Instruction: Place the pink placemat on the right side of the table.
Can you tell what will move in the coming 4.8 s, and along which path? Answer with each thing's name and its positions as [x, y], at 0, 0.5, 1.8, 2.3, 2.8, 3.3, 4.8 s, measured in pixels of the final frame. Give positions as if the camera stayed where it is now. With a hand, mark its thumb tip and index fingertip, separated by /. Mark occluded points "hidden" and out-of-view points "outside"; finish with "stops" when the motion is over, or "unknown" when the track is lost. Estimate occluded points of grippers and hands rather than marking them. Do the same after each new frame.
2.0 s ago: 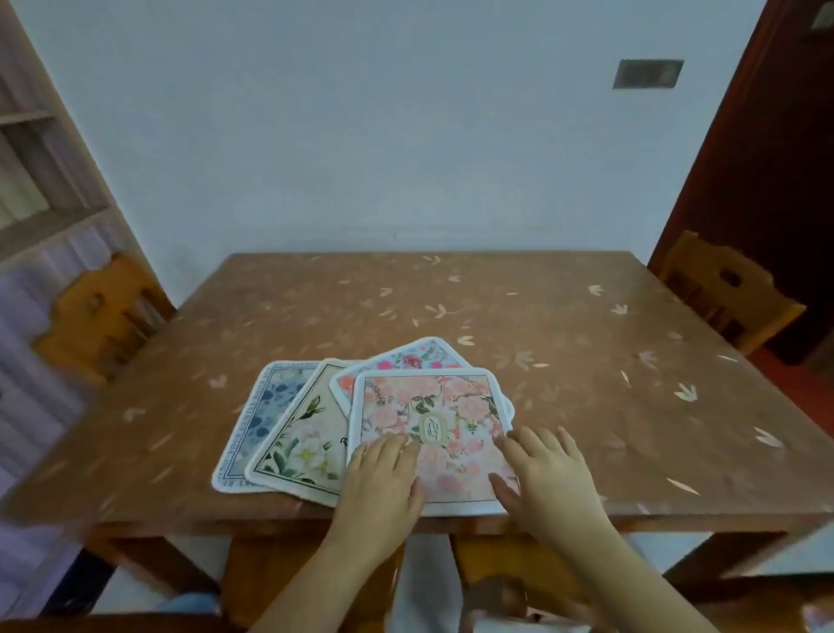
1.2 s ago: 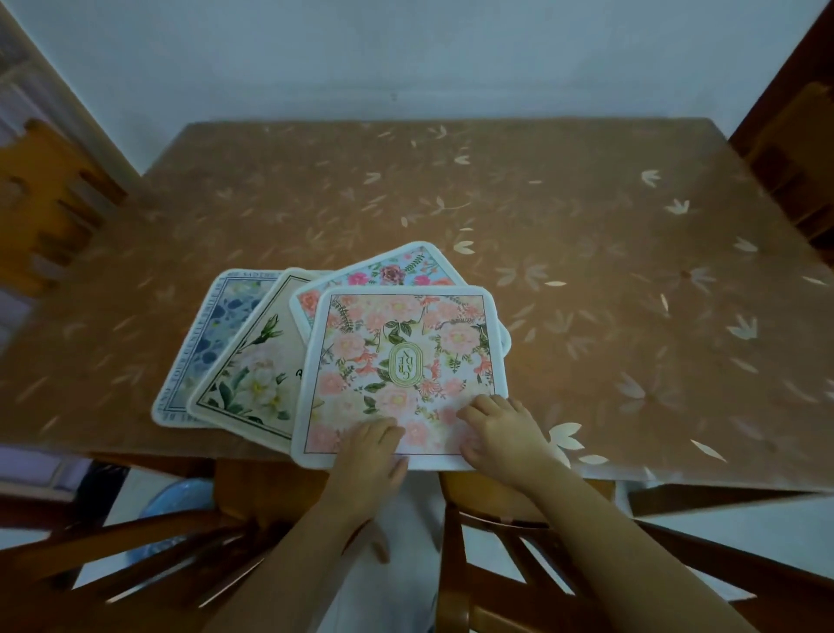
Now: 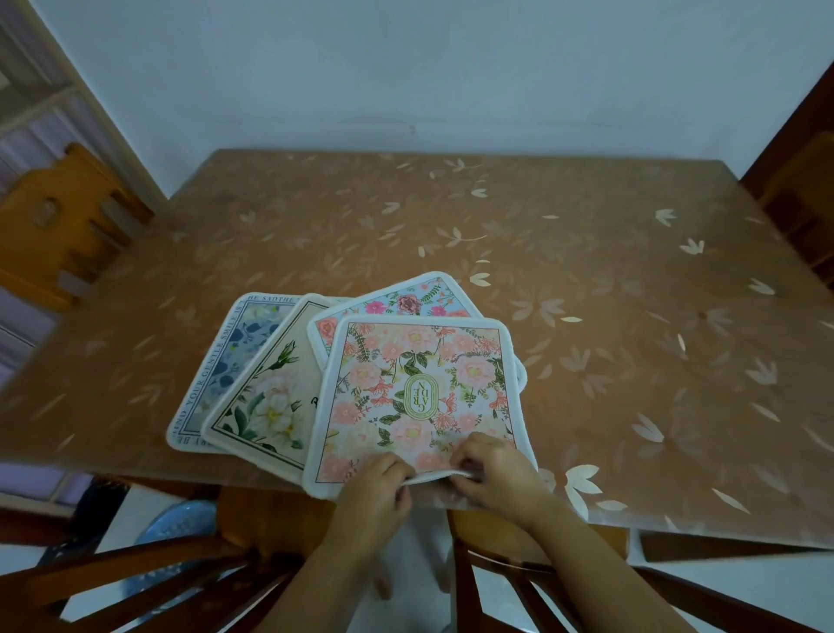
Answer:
pink floral placemat: [421, 397] [407, 377] outside hidden outside outside outside
left hand: [408, 482]/[415, 470] [401, 401]/[414, 390] outside unknown
right hand: [452, 472]/[454, 464] [475, 409]/[468, 405] unknown

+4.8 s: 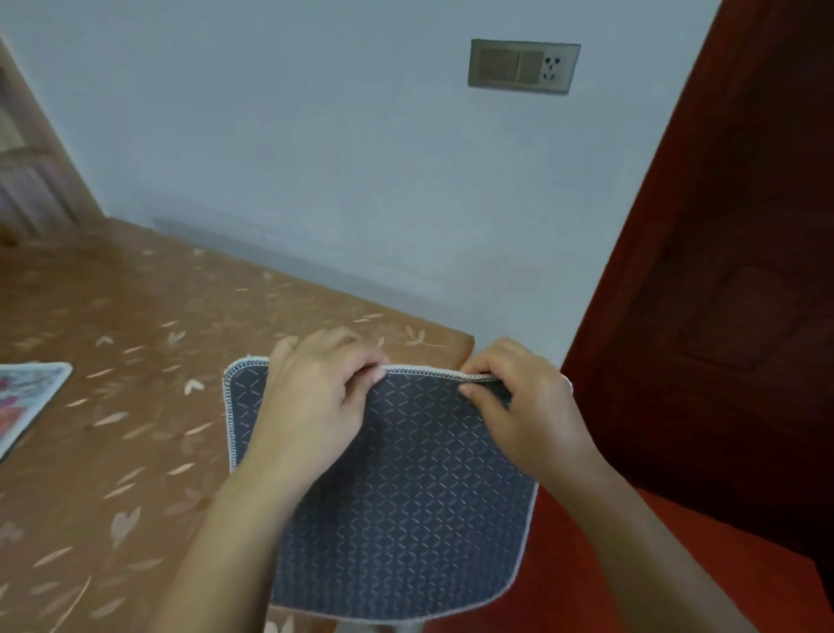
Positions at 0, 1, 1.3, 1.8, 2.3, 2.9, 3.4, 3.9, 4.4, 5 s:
pink floral placemat: [397, 489] [382, 364] [293, 312] [246, 299] [256, 338] [296, 394] [296, 394] [297, 390] [305, 385] [320, 375]
left hand: [371, 373]/[384, 371] [295, 286]/[302, 276] [255, 294]/[258, 286] [198, 267]/[200, 265] [266, 371]/[266, 367] [347, 453]/[344, 449] [346, 464]/[332, 453] [327, 471]/[327, 461] [358, 427]/[355, 425] [352, 427]/[346, 425]
right hand: [462, 385]/[459, 383] [356, 266]/[355, 261] [312, 273]/[312, 269] [250, 251]/[249, 250] [307, 339]/[303, 334] [377, 411]/[370, 406] [373, 415]/[368, 408] [375, 407]/[372, 402] [364, 421]/[361, 418] [394, 383]/[382, 388]

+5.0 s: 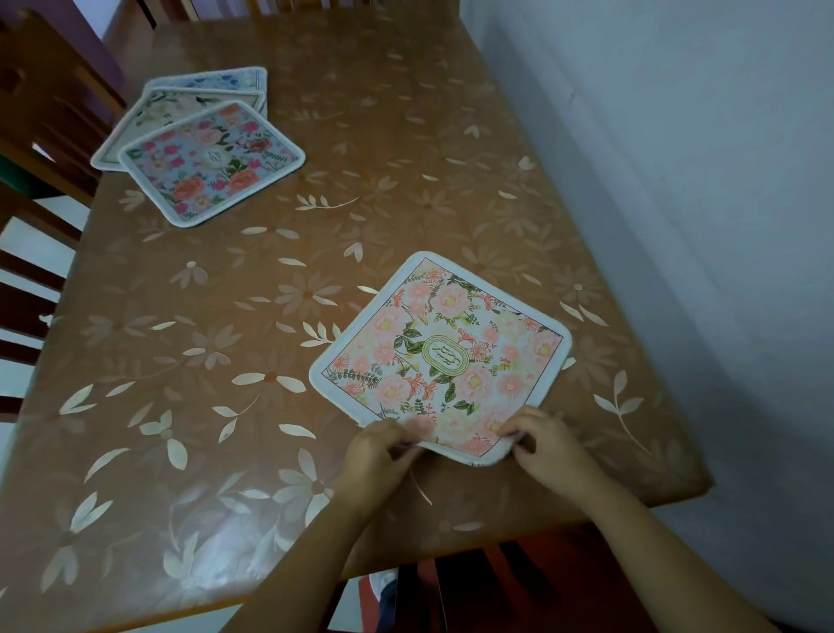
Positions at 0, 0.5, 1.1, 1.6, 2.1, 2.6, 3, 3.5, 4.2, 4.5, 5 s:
pink floral placemat: [444, 355] [456, 361] [458, 360] [417, 364] [379, 376] [400, 375] [430, 370] [449, 366] [449, 368] [381, 368] [385, 372]
left hand: [421, 448]/[416, 442] [458, 451]/[450, 446] [429, 455]/[429, 440] [394, 447]/[385, 445] [379, 458]/[372, 456] [384, 465]/[379, 459] [413, 463]/[410, 454] [415, 448]/[417, 436] [392, 451]/[399, 439] [354, 457]/[353, 451] [351, 480]/[357, 466]
right hand: [519, 444]/[498, 434] [474, 446]/[470, 447] [488, 451]/[484, 445] [486, 455]/[483, 454] [403, 448]/[395, 443] [425, 464]/[420, 454] [489, 458]/[481, 450] [518, 463]/[514, 438] [473, 465]/[469, 456] [430, 450]/[429, 445] [482, 460]/[468, 449]

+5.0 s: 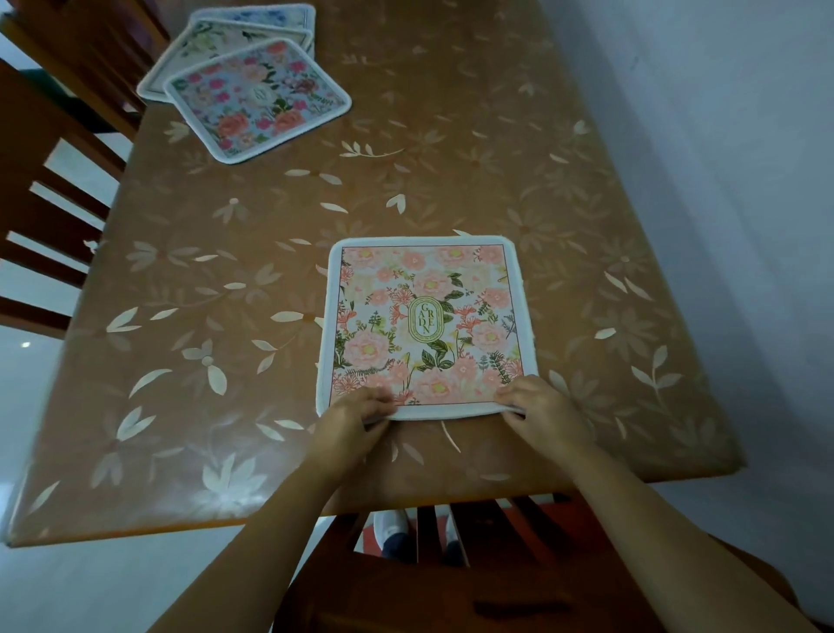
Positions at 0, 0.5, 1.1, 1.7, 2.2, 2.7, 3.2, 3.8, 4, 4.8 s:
pink floral placemat: [425, 321] [437, 328] [436, 329] [435, 326] [440, 339] [439, 345] stops
left hand: [384, 421]/[391, 408] [400, 441]/[403, 419] [394, 442]/[393, 412] [379, 444]/[387, 423] [375, 457]/[381, 448] [378, 472]/[384, 462] [378, 477]/[384, 465] [427, 456]/[405, 380] [437, 443]/[410, 379] [430, 312]/[421, 276]
right hand: [515, 416]/[502, 404] [515, 448]/[515, 415] [513, 439]/[514, 407] [516, 424]/[512, 407] [530, 438]/[530, 437] [536, 454]/[537, 451] [534, 462]/[535, 454] [473, 436]/[488, 368] [448, 427]/[467, 369] [439, 312]/[450, 277]

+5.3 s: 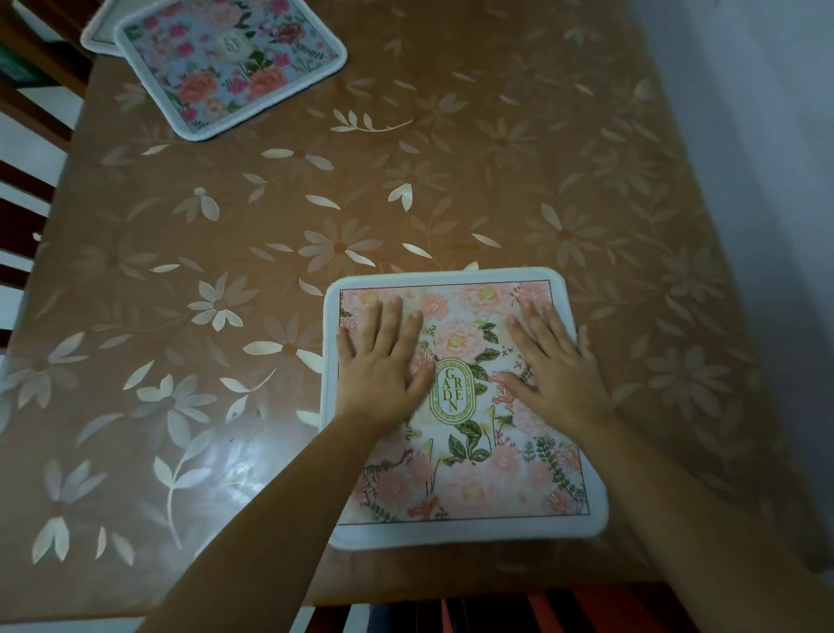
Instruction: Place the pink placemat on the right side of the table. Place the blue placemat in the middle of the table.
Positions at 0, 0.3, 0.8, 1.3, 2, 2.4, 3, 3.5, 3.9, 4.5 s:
left hand: [429, 357]/[415, 305] [435, 438]/[424, 380] [450, 501]/[431, 444] [349, 542]/[332, 481] outside outside outside outside outside outside
right hand: [498, 368]/[512, 313] [510, 441]/[522, 386] [493, 516]/[496, 453] [416, 571]/[407, 521] outside outside outside outside outside outside

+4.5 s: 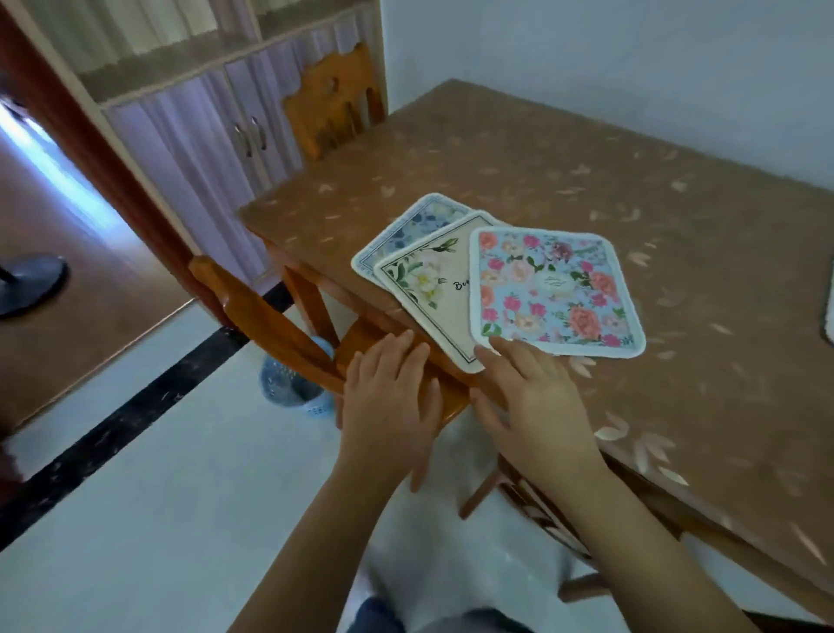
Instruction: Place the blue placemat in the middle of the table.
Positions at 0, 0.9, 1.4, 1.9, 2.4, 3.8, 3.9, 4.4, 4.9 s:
light blue placemat with pink roses: [550, 286] [550, 286] [550, 286] [552, 283] [570, 287] [700, 375] [700, 376] [703, 374] [706, 372]
left hand: [430, 378]/[419, 346] [528, 340]/[532, 316] [521, 356]/[521, 332] [522, 343]/[530, 329] [548, 337]/[557, 327] [621, 431]/[632, 410] [620, 431]/[631, 410] [611, 419]/[623, 401] [645, 436]/[653, 414]
right hand: [474, 388]/[479, 346] [576, 344]/[580, 317] [559, 362]/[565, 334] [564, 344]/[569, 331] [609, 343]/[610, 330] [708, 476]/[724, 452] [708, 470]/[728, 444] [707, 462]/[733, 433] [700, 446]/[704, 446]

